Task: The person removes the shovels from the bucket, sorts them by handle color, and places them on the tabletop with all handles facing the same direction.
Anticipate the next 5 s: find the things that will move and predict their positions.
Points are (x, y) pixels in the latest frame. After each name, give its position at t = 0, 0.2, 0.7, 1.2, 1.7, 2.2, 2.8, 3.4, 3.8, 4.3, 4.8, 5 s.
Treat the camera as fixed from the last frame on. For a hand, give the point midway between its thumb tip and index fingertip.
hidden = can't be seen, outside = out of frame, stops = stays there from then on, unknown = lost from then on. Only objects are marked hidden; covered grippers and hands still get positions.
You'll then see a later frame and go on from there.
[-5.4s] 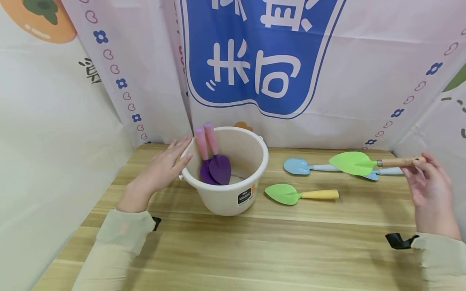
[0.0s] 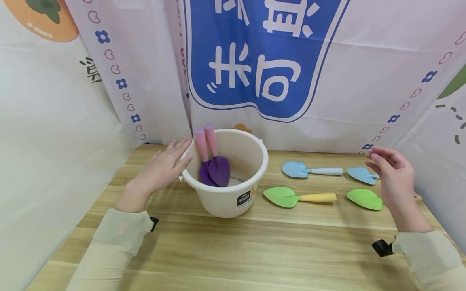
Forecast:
purple shovel with pink handle: (216, 157) (216, 157) (216, 157) (216, 157) (216, 157) (216, 157) (216, 157) (216, 156) (220, 157) (222, 158) (225, 158) (227, 159)
right hand: (363, 151) (350, 146) (303, 136) (261, 133) (235, 133) (214, 139) (206, 133) (203, 135) (209, 130) (212, 131) (215, 132) (217, 132)

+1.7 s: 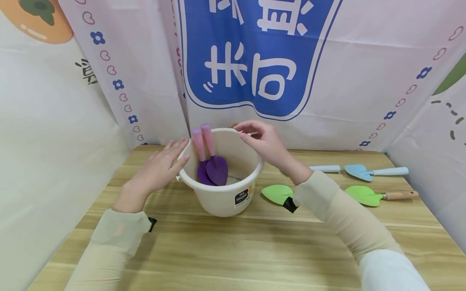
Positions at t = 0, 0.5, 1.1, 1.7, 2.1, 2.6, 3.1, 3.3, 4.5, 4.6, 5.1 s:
purple shovel with pink handle: (213, 156) (213, 156) (213, 156) (213, 156) (217, 157) (219, 157) (222, 158) (224, 158) (227, 150) (227, 149) (230, 144)
right hand: (231, 133) (211, 138) (202, 133) (200, 135) (205, 130) (209, 131) (212, 131) (214, 131) (229, 124) (231, 123) (241, 118)

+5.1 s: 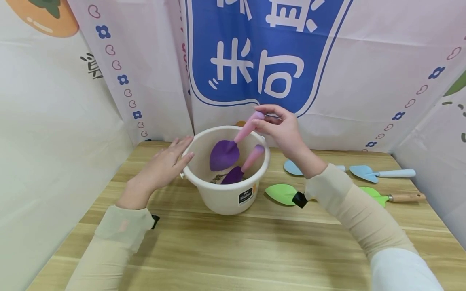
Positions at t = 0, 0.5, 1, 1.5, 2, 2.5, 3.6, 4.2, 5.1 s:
purple shovel with pink handle: (235, 142) (244, 140) (257, 140) (273, 137) (301, 137) (324, 151) (315, 203) (305, 223) (303, 227)
right hand: (248, 116) (264, 114) (287, 116) (311, 119) (343, 129) (368, 148) (353, 198) (342, 215) (335, 221)

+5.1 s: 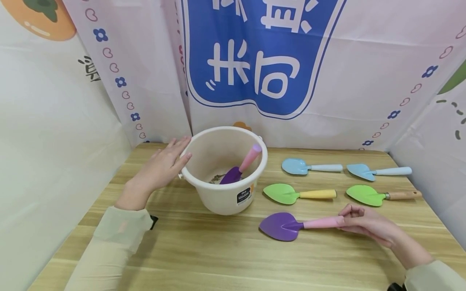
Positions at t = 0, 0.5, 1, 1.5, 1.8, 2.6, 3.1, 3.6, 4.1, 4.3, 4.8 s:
right hand: (332, 219) (331, 220) (337, 216) (344, 193) (331, 174) (280, 150) (255, 147) (245, 149) (244, 150) (243, 150) (239, 147)

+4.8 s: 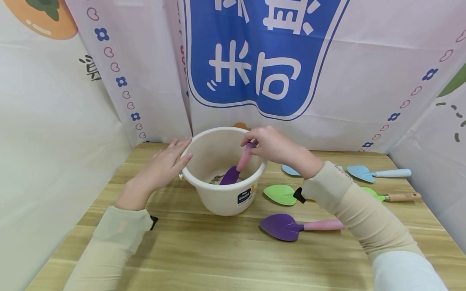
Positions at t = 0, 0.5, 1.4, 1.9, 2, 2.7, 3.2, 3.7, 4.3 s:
purple shovel with pink handle: (238, 169) (235, 169) (241, 153) (247, 148) (248, 147) (264, 143) (281, 143) (301, 148) (333, 155)
right hand: (240, 148) (232, 148) (242, 136) (256, 131) (259, 130) (288, 126) (311, 128) (339, 134) (379, 147)

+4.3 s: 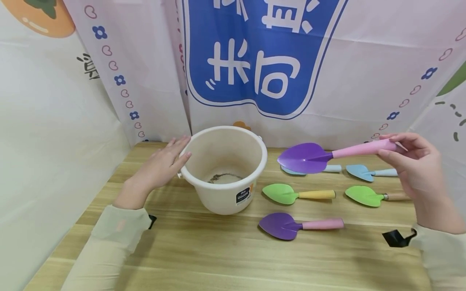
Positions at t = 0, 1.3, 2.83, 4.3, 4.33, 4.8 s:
purple shovel with pink handle: (332, 154) (381, 178) hidden (401, 224) stops
right hand: (377, 146) (430, 173) unknown

